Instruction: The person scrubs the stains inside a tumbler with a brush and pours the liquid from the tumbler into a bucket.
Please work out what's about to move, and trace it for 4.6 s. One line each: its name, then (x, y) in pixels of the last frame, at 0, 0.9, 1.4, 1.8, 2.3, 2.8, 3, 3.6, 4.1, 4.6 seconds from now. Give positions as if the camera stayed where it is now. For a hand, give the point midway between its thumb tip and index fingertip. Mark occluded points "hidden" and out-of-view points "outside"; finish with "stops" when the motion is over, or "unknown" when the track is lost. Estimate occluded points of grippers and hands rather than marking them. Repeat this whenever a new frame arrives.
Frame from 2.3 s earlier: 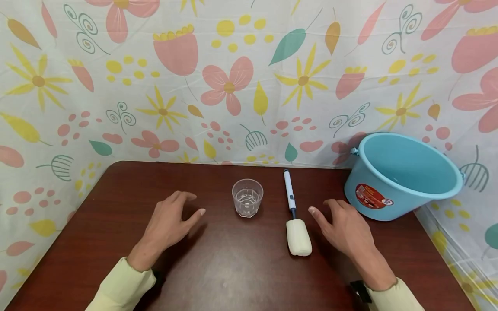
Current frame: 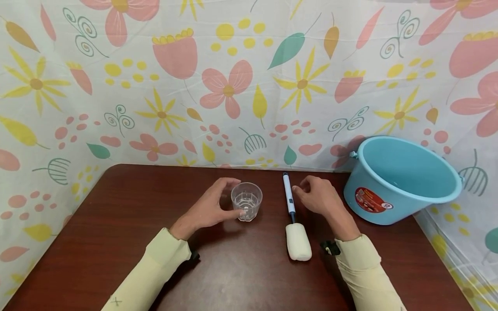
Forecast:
sponge brush with light blue handle: (292, 213) (292, 213) (292, 213) (292, 213) (292, 212) (293, 213) (292, 211) (291, 206) (292, 201) (292, 197)
right hand: (306, 188) (298, 189) (297, 195) (296, 196) (296, 196) (297, 194) (296, 192) (298, 183) (300, 177) (301, 171)

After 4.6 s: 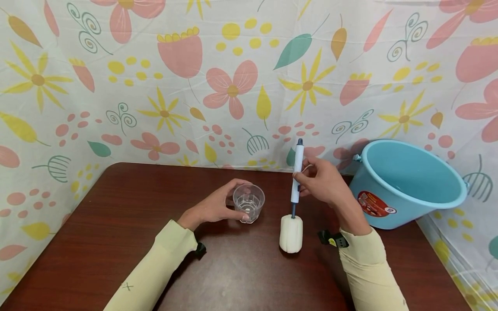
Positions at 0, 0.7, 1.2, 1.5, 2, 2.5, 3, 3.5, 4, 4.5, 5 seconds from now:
sponge brush with light blue handle: (295, 200) (299, 190) (300, 183) (296, 178) (288, 167) (272, 169) (262, 173) (256, 176) (254, 179) stops
right hand: (304, 173) (312, 161) (320, 156) (319, 150) (312, 143) (288, 146) (273, 152) (268, 160) (265, 162) (261, 166) (261, 169)

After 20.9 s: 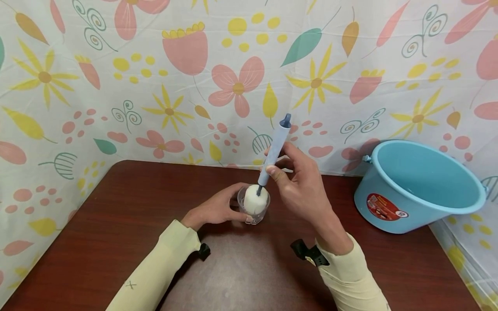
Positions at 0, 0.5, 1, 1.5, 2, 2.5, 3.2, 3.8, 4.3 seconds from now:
sponge brush with light blue handle: (265, 175) (266, 172) (266, 169) (266, 166) (265, 165) (265, 165) (258, 172) stops
right hand: (273, 159) (275, 157) (278, 155) (278, 152) (277, 151) (274, 153) (262, 173) stops

